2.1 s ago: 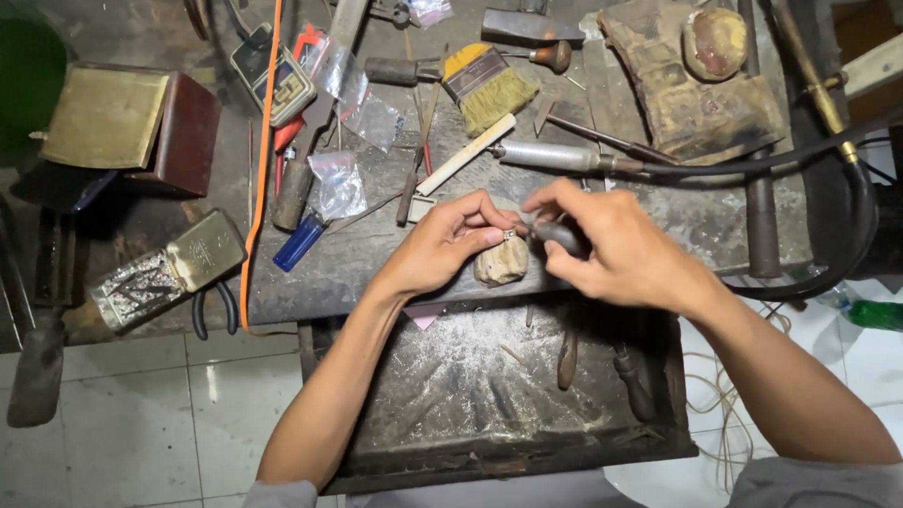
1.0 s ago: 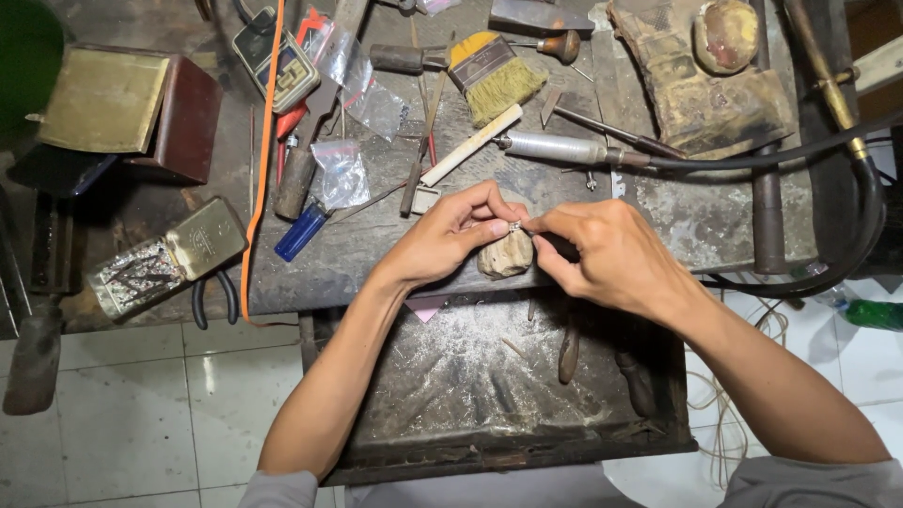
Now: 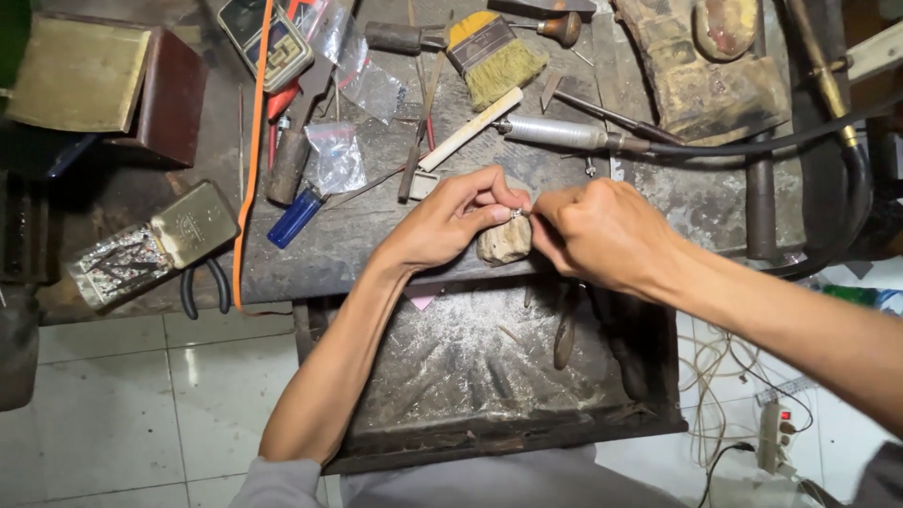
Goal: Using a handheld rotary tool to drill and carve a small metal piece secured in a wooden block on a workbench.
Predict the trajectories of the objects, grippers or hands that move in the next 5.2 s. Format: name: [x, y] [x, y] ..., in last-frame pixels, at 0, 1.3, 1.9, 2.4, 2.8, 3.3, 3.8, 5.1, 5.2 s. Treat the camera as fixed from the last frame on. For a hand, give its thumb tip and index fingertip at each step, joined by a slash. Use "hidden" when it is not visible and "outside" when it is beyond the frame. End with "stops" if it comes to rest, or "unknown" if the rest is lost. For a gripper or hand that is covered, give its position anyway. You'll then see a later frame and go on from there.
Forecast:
silver rotary tool handpiece: [560, 133] [560, 133] [566, 130] [665, 187] [668, 215] [635, 215] [667, 151] [670, 242] [673, 241]
graver with dark wooden handle: [552, 233] hidden [584, 56] stops
white stick: [471, 130] [471, 130] [471, 130] [471, 130] [471, 130] [471, 142] [525, 119] stops
right hand: [540, 228]/[560, 231] [541, 170]/[551, 159] [548, 141]/[557, 124] [620, 157]/[699, 179] [638, 203]/[678, 193] [541, 189]/[572, 175] [624, 120]/[672, 125] [606, 212]/[647, 214] [608, 209]/[647, 212]

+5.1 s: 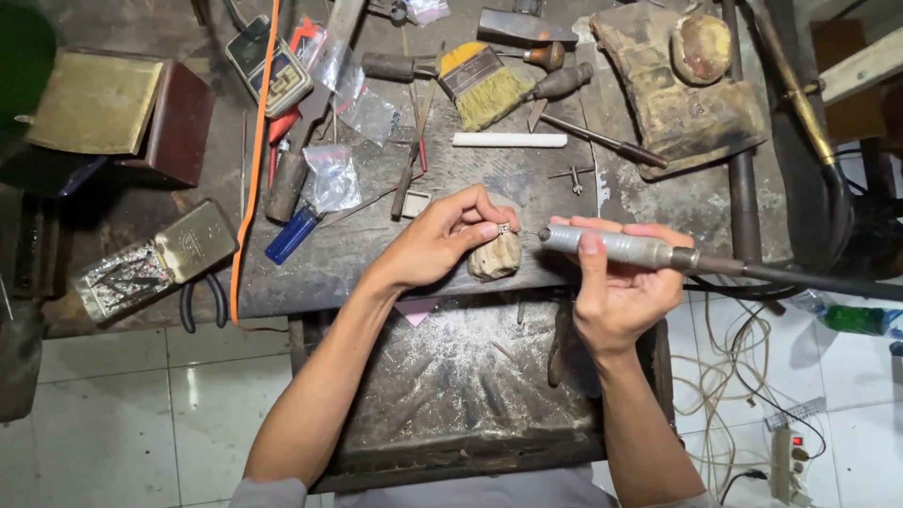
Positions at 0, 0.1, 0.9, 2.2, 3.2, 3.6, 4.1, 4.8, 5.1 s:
silver rotary tool handpiece: [611, 246] [612, 245] [609, 243] [605, 242] [601, 246] [600, 247] [636, 249] [637, 239] [613, 247]
right hand: [583, 226]/[623, 228] [585, 224]/[622, 226] [582, 222]/[619, 225] [564, 221]/[607, 223] [562, 226]/[604, 226] [554, 227]/[595, 228] [614, 225]/[650, 228] [615, 226]/[649, 219] [589, 234]/[620, 230]

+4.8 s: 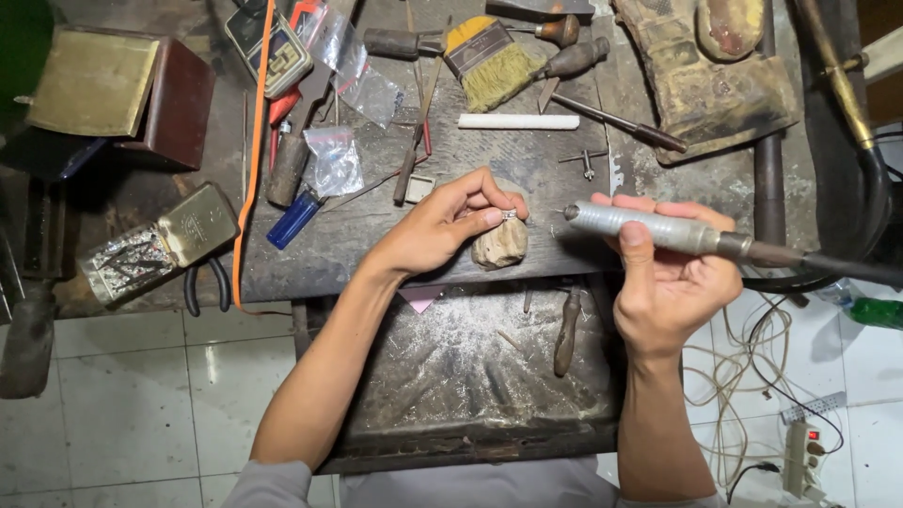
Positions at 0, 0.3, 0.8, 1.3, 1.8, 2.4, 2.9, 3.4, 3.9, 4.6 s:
silver rotary tool handpiece: [648, 229] [622, 237] [609, 242] [604, 245] [605, 241] [614, 242] [625, 228] [620, 134] [626, 231] [602, 246]
right hand: [624, 215]/[662, 208] [596, 223]/[630, 219] [573, 229]/[610, 227] [566, 230]/[605, 227] [563, 228]/[601, 224] [579, 223]/[613, 224] [594, 202]/[629, 206] [605, 112]/[634, 118] [605, 216]/[639, 215] [568, 229]/[607, 232]

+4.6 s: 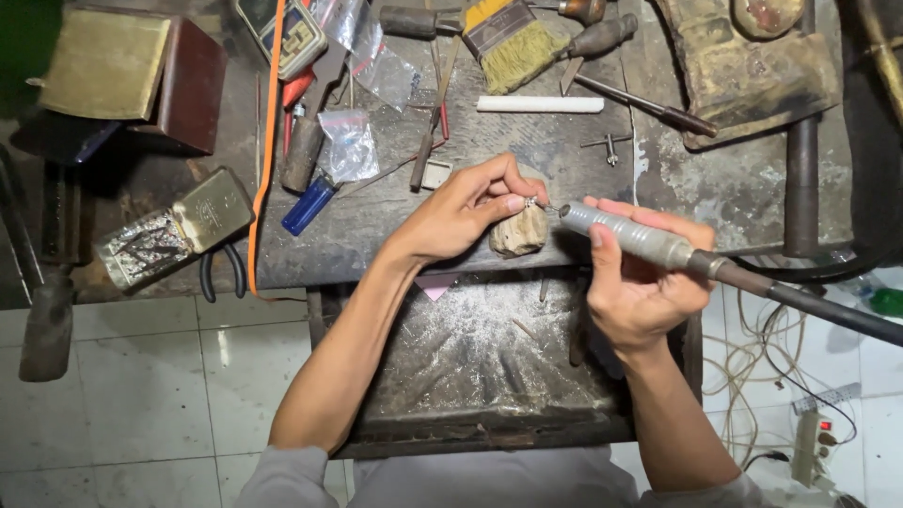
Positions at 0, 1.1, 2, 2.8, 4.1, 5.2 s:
right hand: [595, 217]/[635, 220] [592, 217]/[631, 213] [607, 206]/[643, 207] [596, 213]/[632, 211] [611, 205]/[644, 210] [595, 211]/[633, 210]

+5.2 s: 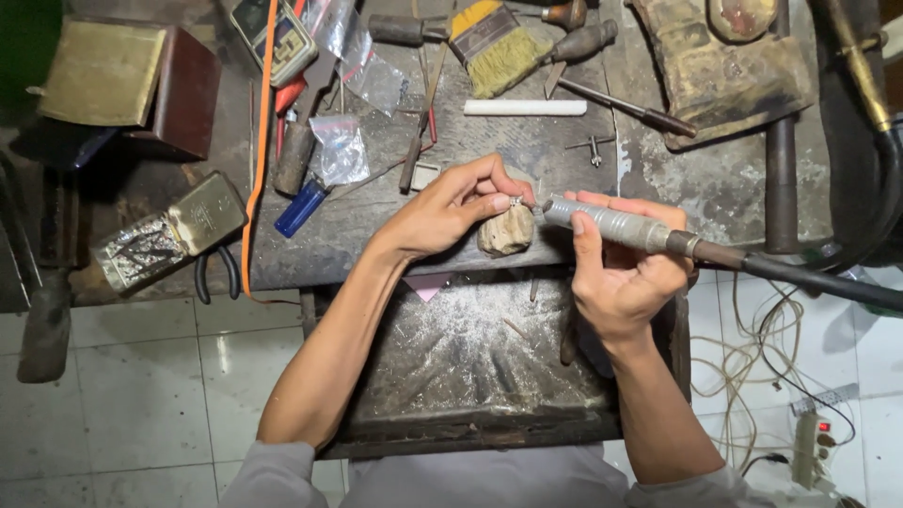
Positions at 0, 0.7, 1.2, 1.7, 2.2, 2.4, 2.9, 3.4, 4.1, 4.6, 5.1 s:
small silver ring: [515, 200] [517, 201] [516, 200] [514, 198] [511, 187] [507, 182] [505, 179] [509, 182] [511, 193] [511, 198] [518, 200]
silver rotary tool handpiece: [611, 223] [622, 228] [626, 225] [636, 230] stops
left hand: [510, 202]/[520, 193] [510, 201]/[521, 191] [508, 202]/[518, 194] [506, 199]/[516, 187] [504, 191]/[515, 163] [498, 182]/[509, 152] [495, 176]/[510, 159] [504, 190]/[508, 154] [516, 201]/[514, 181] [513, 199]/[520, 187] [519, 207]/[522, 191]
right hand: [575, 209]/[611, 207] [589, 208]/[622, 212] [595, 206]/[625, 210] [607, 208]/[639, 213] stops

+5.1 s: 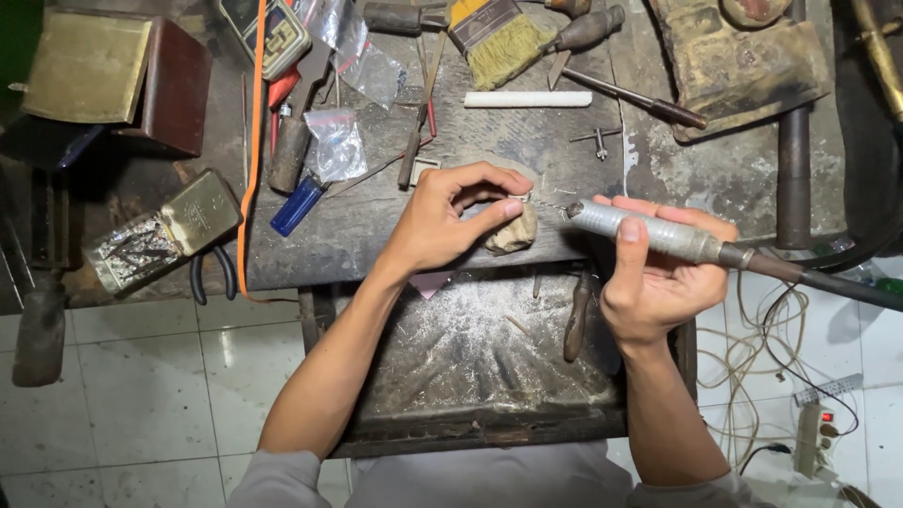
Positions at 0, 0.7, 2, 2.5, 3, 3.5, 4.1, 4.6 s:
silver rotary tool handpiece: [648, 231] [637, 229] [691, 130] [653, 125] stops
graver with dark wooden handle: [590, 28] [590, 28] [590, 28] [590, 28] [590, 28] [569, 35] [557, 209] [568, 226]
left hand: [520, 205]/[524, 188] [512, 204]/[522, 186] stops
right hand: [620, 206]/[647, 210] [603, 206]/[634, 213] [563, 84]/[550, 60] [587, 149]/[587, 148] [583, 156]/[587, 156] [567, 24]/[568, 3] [577, 214]/[538, 189] [543, 218]/[525, 201]

